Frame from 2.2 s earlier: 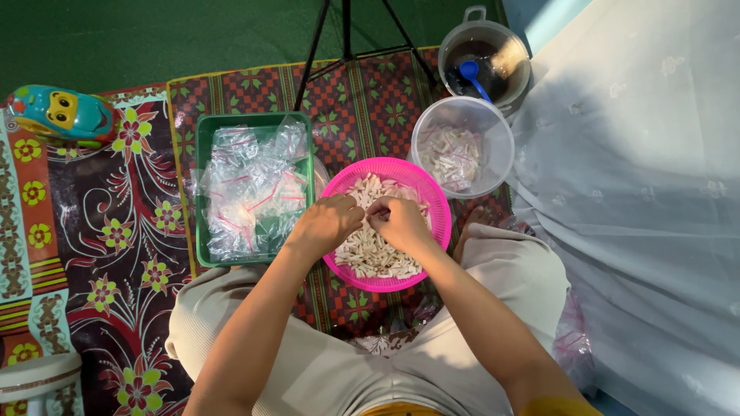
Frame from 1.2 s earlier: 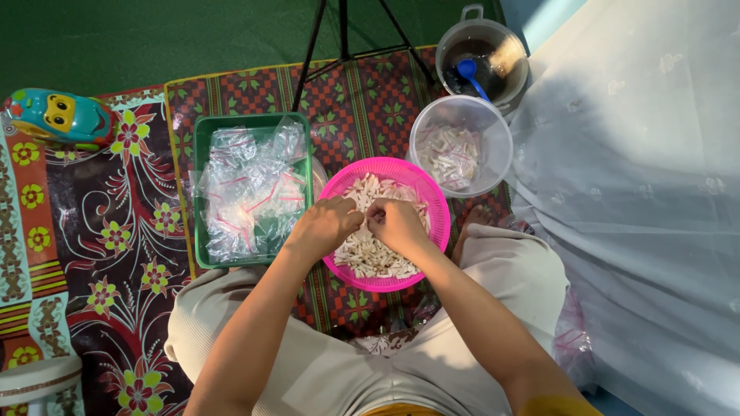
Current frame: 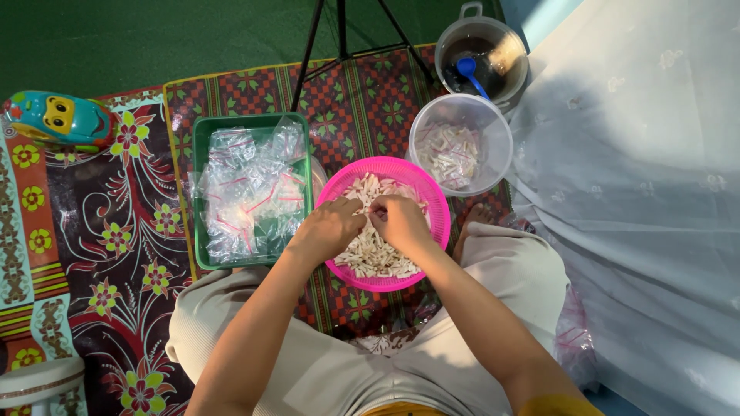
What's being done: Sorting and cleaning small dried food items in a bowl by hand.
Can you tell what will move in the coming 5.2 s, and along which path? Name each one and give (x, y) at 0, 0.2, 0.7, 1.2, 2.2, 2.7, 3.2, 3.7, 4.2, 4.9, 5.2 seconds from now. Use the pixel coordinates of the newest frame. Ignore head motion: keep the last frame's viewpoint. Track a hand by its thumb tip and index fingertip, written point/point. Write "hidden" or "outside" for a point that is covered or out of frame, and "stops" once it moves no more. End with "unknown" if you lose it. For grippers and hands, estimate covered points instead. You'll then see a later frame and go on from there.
small clear zip bag: (367, 215) (361, 211) (360, 216) (359, 217) (462, 154) (462, 154) (462, 154) hidden hidden hidden hidden
small clear zip bag: hidden hidden hidden hidden (281, 189) (284, 192) (324, 177) (367, 196) (369, 198) (367, 210) (370, 232)
left hand: (355, 227)/(356, 225) (356, 214)/(352, 212) (355, 213)/(355, 210) (352, 213)/(350, 214) (288, 213)/(288, 208) (285, 210)/(290, 209) (316, 186)/(324, 178) (341, 90)/(332, 52) outside (371, 210)/(372, 197) (365, 233)/(368, 227)
right hand: (372, 217)/(372, 212) (366, 212)/(364, 204) (367, 214)/(367, 208) (362, 213)/(362, 208) (428, 165)/(437, 150) (391, 196)/(392, 184) (367, 191)/(373, 178) (377, 183)/(377, 185) (374, 186)/(370, 181) (372, 217)/(373, 196) (378, 237)/(374, 221)

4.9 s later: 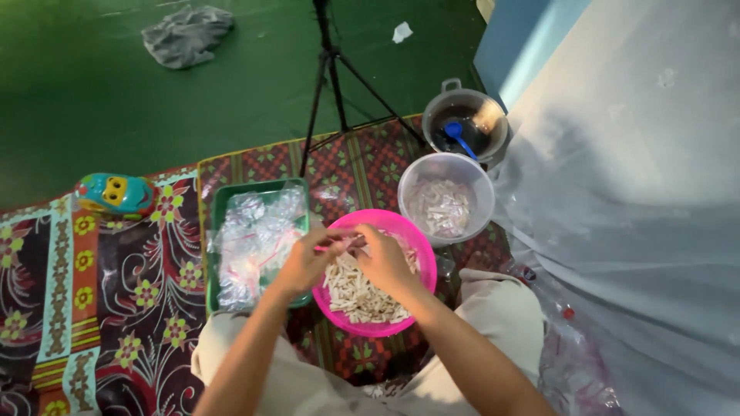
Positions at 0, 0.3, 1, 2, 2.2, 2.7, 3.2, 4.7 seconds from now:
small clear zip bag: (345, 246) (348, 267) (332, 253) (338, 264) (340, 264) (332, 261) (334, 268) (336, 270)
left hand: (347, 245)/(349, 234) (344, 268)/(347, 263) (329, 252)/(332, 253) (325, 266)/(335, 265) (324, 268)/(336, 266) (322, 258)/(324, 262) (324, 263)/(324, 267) (327, 264)/(326, 270)
right hand: (349, 252)/(350, 233) (354, 270)/(351, 256) (333, 251)/(336, 242) (343, 265)/(345, 259) (347, 262)/(348, 257) (350, 264)/(349, 244) (367, 310)/(364, 286) (375, 303)/(369, 295)

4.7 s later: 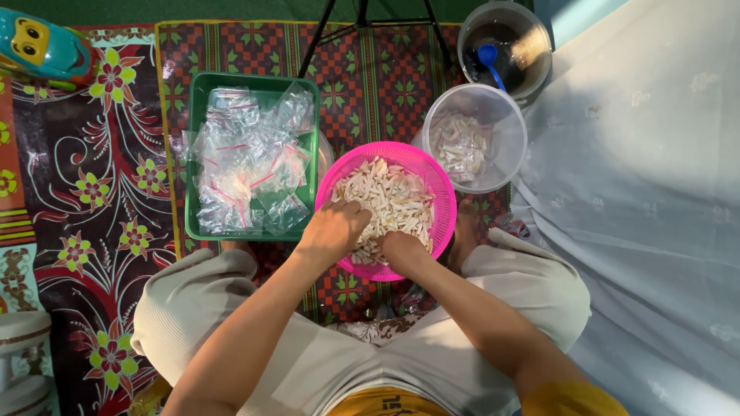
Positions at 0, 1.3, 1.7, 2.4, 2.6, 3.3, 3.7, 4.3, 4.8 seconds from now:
small clear zip bag: (372, 226) (372, 228) (371, 224) (383, 220) (386, 218) (381, 217) (375, 216) (368, 222) (400, 194)
left hand: (361, 218)/(358, 224) (362, 220)/(357, 225) (363, 221)/(354, 226) (374, 225)/(373, 230) (377, 225)/(377, 232) (371, 225)/(378, 223) (368, 226)/(366, 227) (366, 224)/(367, 214) (369, 220)/(365, 193)
right hand: (394, 255)/(387, 246) (390, 249)/(384, 244) (390, 227)/(384, 218) (390, 217)/(384, 209) (390, 214)/(390, 203) (384, 219)/(386, 215) (386, 216)/(380, 207) (374, 223)/(374, 217) (409, 190)/(408, 180)

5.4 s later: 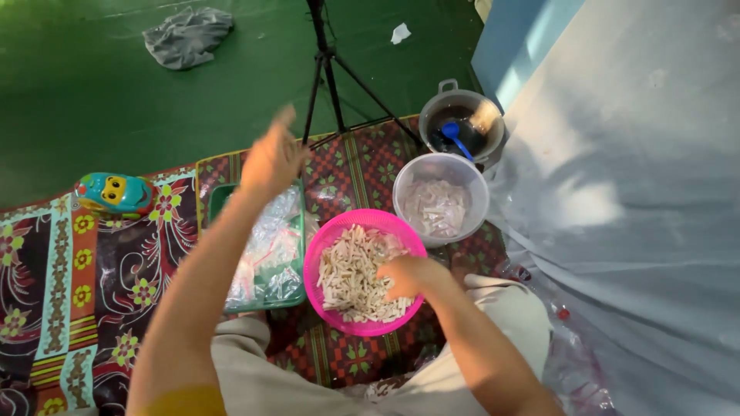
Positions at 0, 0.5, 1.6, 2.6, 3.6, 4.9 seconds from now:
small clear zip bag: hidden hidden hidden hidden (278, 234) (347, 260)
left hand: (305, 155)/(288, 115) (264, 28)/outside (270, 34)/outside (327, 299)/(326, 293) (298, 253)/(298, 247) (347, 272)/(350, 267)
right hand: (389, 298)/(380, 280) (385, 287)/(381, 275) (383, 290)/(382, 277) (381, 283)/(381, 273) (351, 274)/(343, 236) (351, 260)/(353, 258)

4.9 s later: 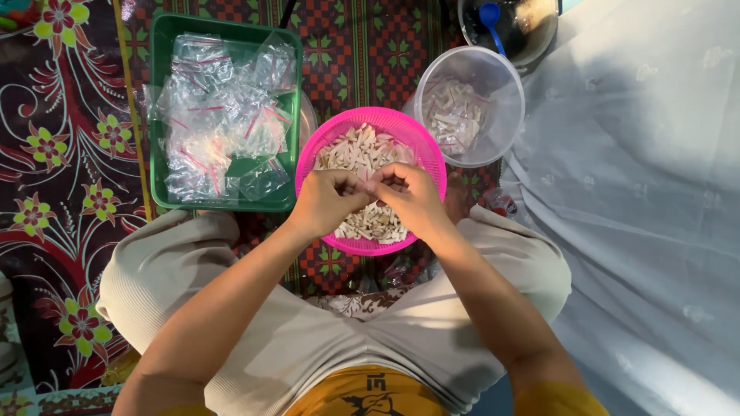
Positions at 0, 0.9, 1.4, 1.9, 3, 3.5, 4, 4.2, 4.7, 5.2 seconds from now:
small clear zip bag: (365, 185) (376, 198) (355, 187) (352, 193) (355, 197) stops
left hand: (364, 201)/(367, 194) (361, 199)/(361, 202) (335, 180)/(334, 189) (337, 185)/(333, 194) (341, 190)/(332, 196) stops
right hand: (371, 186)/(373, 183) (382, 197)/(387, 193) (381, 191)/(377, 175) (382, 223)/(378, 205) (393, 225)/(400, 211) (397, 223)/(399, 213) (394, 216)/(396, 210) (393, 223)/(399, 211) stops

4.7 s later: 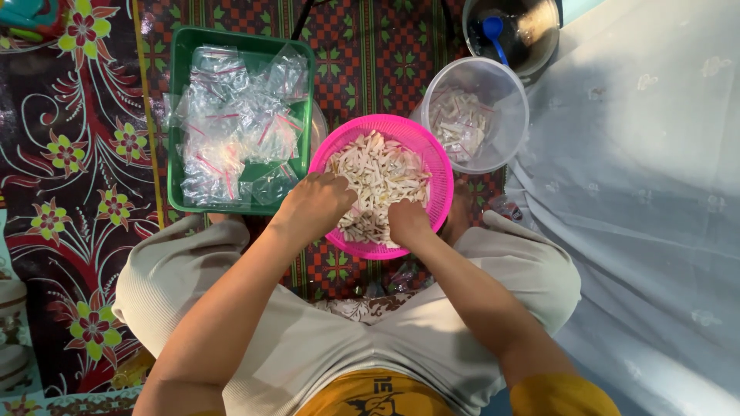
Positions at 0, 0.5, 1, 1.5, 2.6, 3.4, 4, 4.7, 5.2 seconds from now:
small clear zip bag: (360, 205) (358, 206) (359, 206) (358, 206) (357, 206) (373, 195) (372, 195) (365, 192) (360, 201)
left hand: (346, 199)/(337, 204) (347, 201)/(338, 204) (347, 202)/(339, 204) (347, 201)/(337, 205) (343, 201)/(335, 205) (363, 200)/(359, 203) (360, 202)/(358, 204) (350, 194)/(351, 196) (344, 215)/(342, 209)
right hand: (401, 228)/(403, 218) (397, 231)/(403, 214) (400, 227)/(403, 219) (401, 225)/(403, 219) (395, 195)/(397, 191) (380, 186)/(378, 178) (379, 196)/(375, 190) (383, 180)/(378, 181) (380, 183)/(379, 176)

